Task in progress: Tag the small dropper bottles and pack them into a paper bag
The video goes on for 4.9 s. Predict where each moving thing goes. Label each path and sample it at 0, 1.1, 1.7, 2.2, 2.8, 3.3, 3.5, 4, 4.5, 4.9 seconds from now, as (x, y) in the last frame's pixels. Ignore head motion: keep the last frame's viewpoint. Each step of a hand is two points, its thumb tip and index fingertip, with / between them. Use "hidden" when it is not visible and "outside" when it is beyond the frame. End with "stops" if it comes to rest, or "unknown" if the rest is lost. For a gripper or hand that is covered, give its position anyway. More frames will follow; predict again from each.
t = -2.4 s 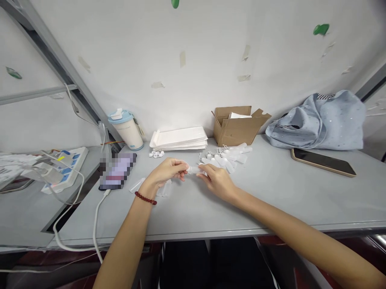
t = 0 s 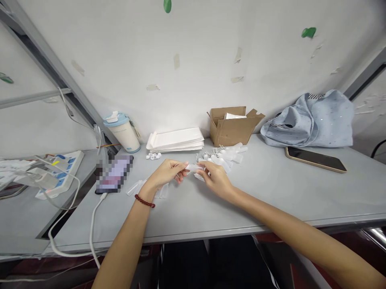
small translucent dropper bottle: (194, 168) (195, 168) (196, 167) (201, 167) (204, 164) (209, 165) (209, 165) (209, 167) (212, 166) (212, 166)
small white tag: hidden hidden hidden hidden hidden hidden hidden (160, 163) (170, 161) (167, 155)
left hand: (191, 163)/(187, 175) (192, 162)/(185, 173) (192, 160)/(184, 176) (196, 165)/(192, 175) (161, 158)/(166, 158) (156, 166)/(163, 157) (156, 164)/(164, 157) (161, 163)/(161, 161) (168, 162)/(169, 158) (168, 156)/(167, 154)
right hand: (198, 170)/(195, 167) (199, 166)/(196, 169) (199, 168)/(197, 171) (201, 161)/(212, 171) (203, 161)/(203, 166) (206, 164)/(205, 162) (207, 165)/(205, 163) (206, 166)/(204, 165) (187, 184)/(185, 186) (166, 186)/(173, 192)

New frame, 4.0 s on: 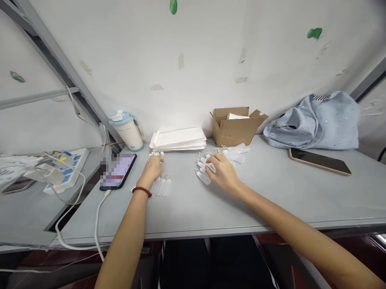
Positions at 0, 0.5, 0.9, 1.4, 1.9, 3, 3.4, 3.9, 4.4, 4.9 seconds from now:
small translucent dropper bottle: (168, 188) (168, 188) (167, 188) (167, 188) (168, 188) (200, 166) (200, 163) (199, 166) stops
small white tag: (162, 162) (172, 160) (170, 154) (170, 154) (170, 154) (192, 162) (195, 162) (195, 164) stops
left hand: (163, 162)/(163, 160) (170, 161)/(171, 157) (170, 155)/(170, 153) (170, 154)/(170, 152) (171, 154)/(171, 152) (195, 161)/(197, 163) (194, 161)/(195, 164) (197, 162)/(195, 166) (198, 164)/(194, 172) (198, 164)/(199, 171)
right hand: (208, 166)/(206, 165) (189, 183)/(187, 185) (168, 185)/(175, 190) (167, 186)/(173, 188) (167, 185)/(172, 187) (200, 161)/(202, 174) (203, 156)/(207, 171) (200, 163)/(199, 166) (198, 172)/(195, 165) (199, 170)/(197, 165)

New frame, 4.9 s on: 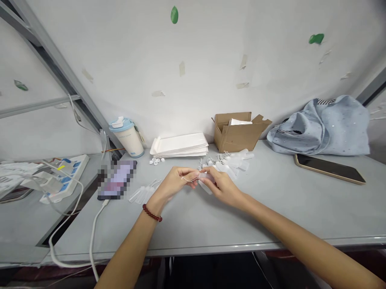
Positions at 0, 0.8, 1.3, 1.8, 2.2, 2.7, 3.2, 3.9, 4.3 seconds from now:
left hand: (200, 172)/(202, 180) (200, 171)/(199, 178) (204, 173)/(198, 181) (202, 170)/(197, 184) (203, 170)/(201, 180) (198, 162)/(200, 175) (203, 168)/(199, 182) (202, 172)/(200, 180) (199, 169)/(197, 182)
right hand: (202, 178)/(199, 173) (202, 178)/(199, 175) (202, 176)/(201, 175) (203, 176)/(202, 174) (206, 168)/(208, 175) (204, 175)/(204, 170) (205, 177)/(203, 171) (205, 171)/(204, 174) (205, 177)/(202, 173)

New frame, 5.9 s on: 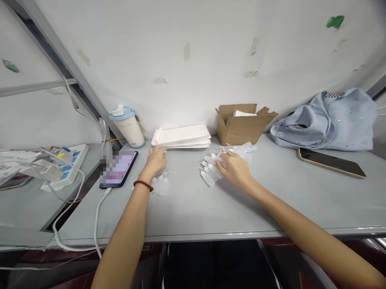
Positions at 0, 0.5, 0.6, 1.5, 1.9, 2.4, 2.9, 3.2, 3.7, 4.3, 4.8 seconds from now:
small translucent dropper bottle: (164, 187) (164, 187) (164, 187) (164, 187) (164, 186) (164, 187) (187, 172) (198, 161) (197, 161) (201, 160) (205, 162)
small white tag: hidden hidden hidden (162, 148) (162, 146) (164, 147) (173, 148) (185, 153) (190, 155) (197, 156) (200, 161)
left hand: (163, 156)/(169, 150) (164, 157)/(171, 147) (163, 157)/(170, 147) (159, 145)/(160, 144) (158, 143)/(157, 140) (162, 143)/(160, 141) (171, 144)/(168, 141) (182, 149)/(180, 147) (189, 150)/(186, 148) (195, 154)/(194, 153) (203, 162)/(201, 162)
right hand: (218, 160)/(220, 161) (219, 158)/(223, 159) (218, 156)/(221, 157) (205, 157)/(202, 159) (164, 180)/(171, 187) (162, 184)/(169, 185) (187, 175)/(193, 180) (197, 165)/(200, 169) (201, 164)/(199, 169) (205, 159)/(200, 165) (210, 152)/(207, 162)

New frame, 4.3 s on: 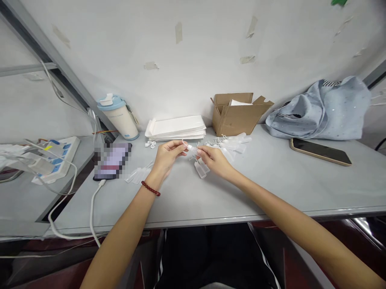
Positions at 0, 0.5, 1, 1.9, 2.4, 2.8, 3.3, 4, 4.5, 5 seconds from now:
small white tag: (190, 148) (194, 153) (196, 154) (193, 152) (190, 151) (193, 152) hidden hidden hidden hidden
left hand: (189, 145)/(187, 144) (197, 153)/(195, 153) (201, 159)/(198, 153) (198, 156)/(194, 151) (196, 152)/(193, 150) (199, 155)/(194, 151) (194, 146)/(193, 158) (195, 144)/(192, 158) (198, 150)/(195, 155) (195, 147)/(194, 158)
right hand: (199, 150)/(194, 156) (203, 144)/(201, 153) (203, 143)/(204, 154) (199, 145)/(209, 159) (196, 152)/(198, 142) (198, 147)/(206, 159) (198, 148)/(197, 147) (199, 145)/(199, 145) (202, 144)/(205, 152) (200, 146)/(198, 145)

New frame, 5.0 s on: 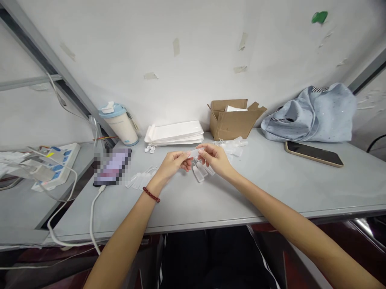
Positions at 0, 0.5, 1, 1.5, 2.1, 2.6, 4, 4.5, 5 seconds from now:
small translucent dropper bottle: (195, 153) (196, 156) (199, 156) (212, 147) hidden hidden hidden hidden hidden
small translucent dropper bottle: hidden hidden hidden hidden hidden hidden (165, 181) (191, 158) (200, 156)
small white tag: hidden hidden hidden hidden hidden (160, 157) (162, 147) (174, 148) (190, 156)
left hand: (193, 152)/(192, 162) (197, 159)/(192, 169) (195, 161)/(196, 163) unknown
right hand: (198, 151)/(196, 150) (198, 150)/(200, 155) (200, 148)/(206, 157) (210, 145)/(212, 144) (207, 148)/(208, 146) (169, 180)/(169, 183) (164, 186)/(173, 187) (187, 162)/(195, 161) (199, 159)/(205, 157)

